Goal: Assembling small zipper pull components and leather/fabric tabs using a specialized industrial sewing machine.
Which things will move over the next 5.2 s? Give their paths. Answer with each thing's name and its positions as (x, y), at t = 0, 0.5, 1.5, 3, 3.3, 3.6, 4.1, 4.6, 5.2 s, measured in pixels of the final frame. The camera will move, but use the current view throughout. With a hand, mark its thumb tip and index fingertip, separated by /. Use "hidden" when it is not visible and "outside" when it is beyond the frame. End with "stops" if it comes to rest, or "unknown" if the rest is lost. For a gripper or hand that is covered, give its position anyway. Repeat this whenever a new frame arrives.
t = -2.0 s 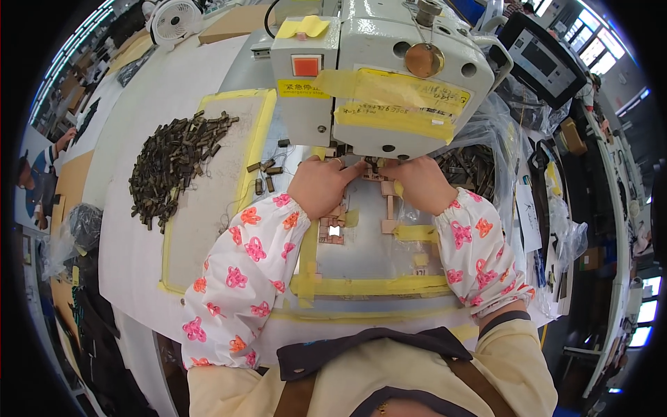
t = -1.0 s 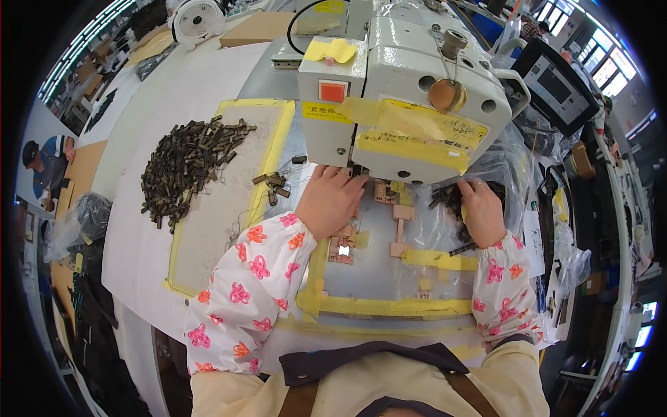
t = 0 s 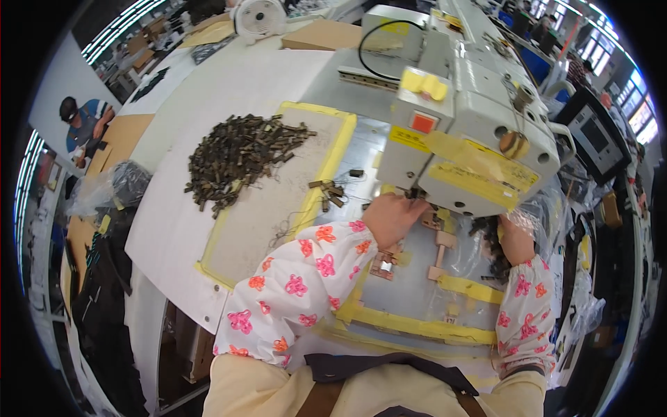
left hand: (408, 216)/(419, 205) (420, 220)/(431, 212) (423, 221)/(416, 230) (410, 219)/(423, 214) (409, 217)/(421, 212) (409, 218)/(427, 213) (407, 219)/(431, 217) (408, 220)/(431, 218) (404, 217)/(425, 212)
right hand: (503, 224)/(499, 213) (510, 212)/(509, 200) (444, 229)/(447, 221) (464, 235)/(461, 230) (463, 231)/(459, 226) (460, 231)/(457, 225) (450, 227)/(444, 218) (448, 229)/(441, 221) (449, 231)/(443, 225)

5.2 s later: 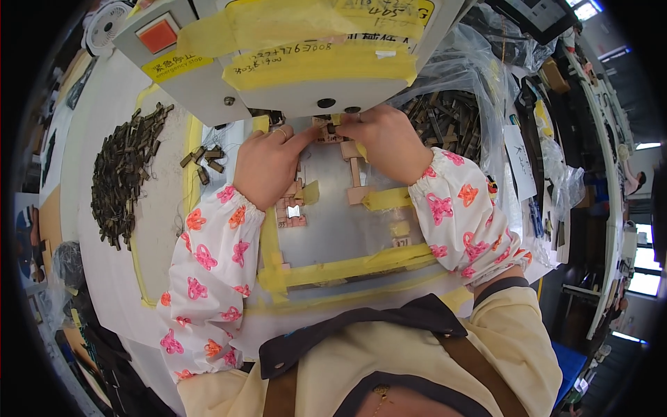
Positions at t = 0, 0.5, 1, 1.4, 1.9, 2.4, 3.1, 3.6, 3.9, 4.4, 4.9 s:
left hand: (294, 147)/(315, 129) (291, 142)/(315, 126) (292, 141)/(313, 126) (282, 137)/(300, 123) (206, 141)/(206, 134) (297, 133)/(298, 118) (302, 144)/(298, 137) (296, 138)/(305, 126) (291, 141)/(297, 129) (289, 145)/(298, 133) (299, 138)/(308, 128)
right hand: (356, 139)/(346, 135) (352, 136)/(344, 133) (357, 136)/(346, 129) (361, 142)/(354, 129) (412, 125)/(415, 121) (361, 135)/(371, 129) (372, 135)/(356, 127) (357, 132)/(348, 126) (352, 133)/(340, 117) (367, 132)/(358, 119) (366, 134)/(355, 119)

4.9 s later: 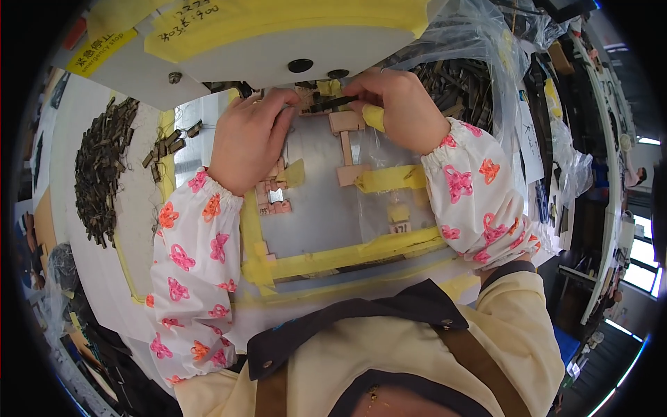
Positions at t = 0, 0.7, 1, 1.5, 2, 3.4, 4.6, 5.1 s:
threaded bunch of sewn olive tabs: (164, 149) (164, 149) (164, 149) (164, 149) (164, 149) (164, 149) (164, 149) (148, 153)
left hand: (283, 111)/(293, 99) (283, 114)/(299, 102) (288, 114)/(305, 102) (285, 111)/(307, 96) (293, 117)/(317, 103) (285, 129)/(307, 110) (279, 114)/(296, 98) (193, 127)/(195, 118)
right hand: (361, 104)/(348, 88) (371, 98)/(352, 88) (367, 96)/(351, 88) (367, 98)/(352, 90) (344, 100)/(332, 90) (350, 118)/(336, 106) (348, 107)/(332, 98) (412, 122)/(396, 98)

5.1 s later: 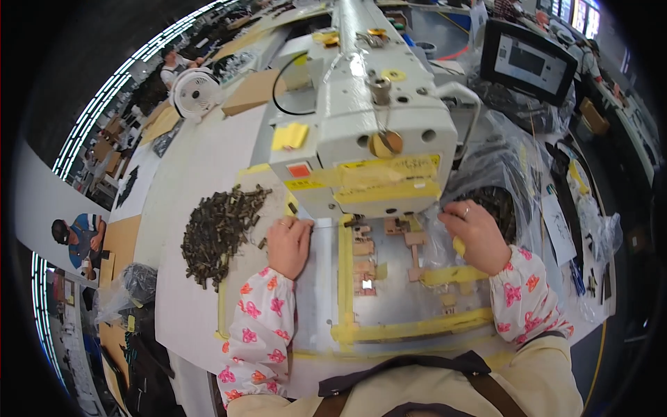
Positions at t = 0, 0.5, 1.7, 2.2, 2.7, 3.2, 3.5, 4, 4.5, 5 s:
left hand: (302, 229)/(303, 223) (341, 224)/(343, 214) (370, 226)/(374, 217) (370, 229)/(378, 218) (375, 233)/(390, 224) (369, 233)/(384, 224) (367, 235)/(387, 221) (369, 229)/(383, 220) (367, 236)/(381, 224) (360, 233)/(378, 218)
right hand: (455, 233)/(442, 217) (473, 220)/(471, 212) (419, 224)/(413, 216) (421, 221)/(415, 215) (409, 222)/(401, 215) (412, 225)/(401, 222) (413, 225)/(402, 221) (412, 225)/(402, 220) (414, 228)/(403, 224) (413, 222)/(403, 220)

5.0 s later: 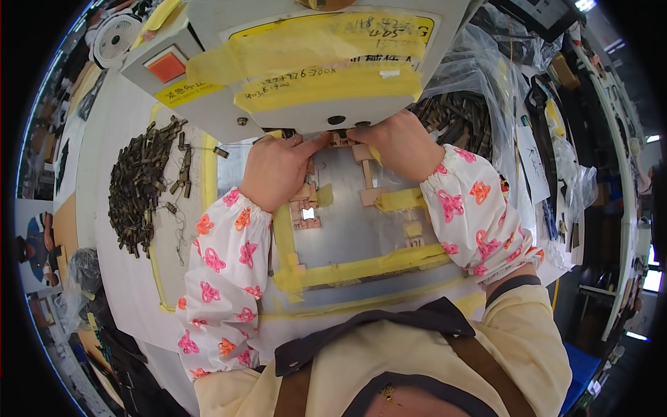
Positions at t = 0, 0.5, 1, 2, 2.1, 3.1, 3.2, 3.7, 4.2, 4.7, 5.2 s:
dark olive fabric tab: hidden hidden hidden (385, 140) (366, 134) (353, 137) (350, 137) (344, 138) (343, 137) (345, 138) (342, 134)
left hand: (302, 155)/(326, 135) (299, 152)/(324, 134) (290, 152)/(305, 135) (313, 150)/(318, 130) (315, 151)/(319, 130) (305, 143)/(317, 130) (309, 149)/(325, 135) (309, 154)/(329, 139) (308, 156)/(335, 139) (309, 153)/(330, 137) (306, 146)/(329, 135)
right hand: (370, 139)/(357, 136) (366, 137)/(352, 135) (368, 150)/(359, 141) (406, 154)/(414, 148) (381, 152)/(386, 144) (380, 139)/(370, 132) (376, 142)/(365, 132) (373, 146)/(355, 138) (367, 145)/(354, 139) (371, 143)/(359, 142) unknown

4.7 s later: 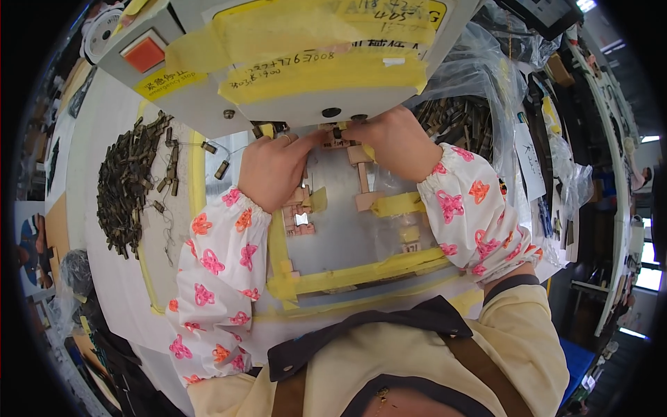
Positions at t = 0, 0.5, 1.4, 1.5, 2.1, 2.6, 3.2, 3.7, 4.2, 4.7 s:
dark olive fabric tab: hidden hidden hidden hidden hidden hidden (346, 134) (333, 141) (330, 140) (345, 131)
left hand: (299, 149)/(321, 131) (296, 141)/(320, 129) (297, 144)/(317, 133) (295, 140)/(311, 128) (257, 137)/(259, 125) (302, 135)/(306, 120) (296, 148)/(302, 130) (321, 135)/(315, 141) (316, 140)/(312, 143) (297, 133)/(305, 125)

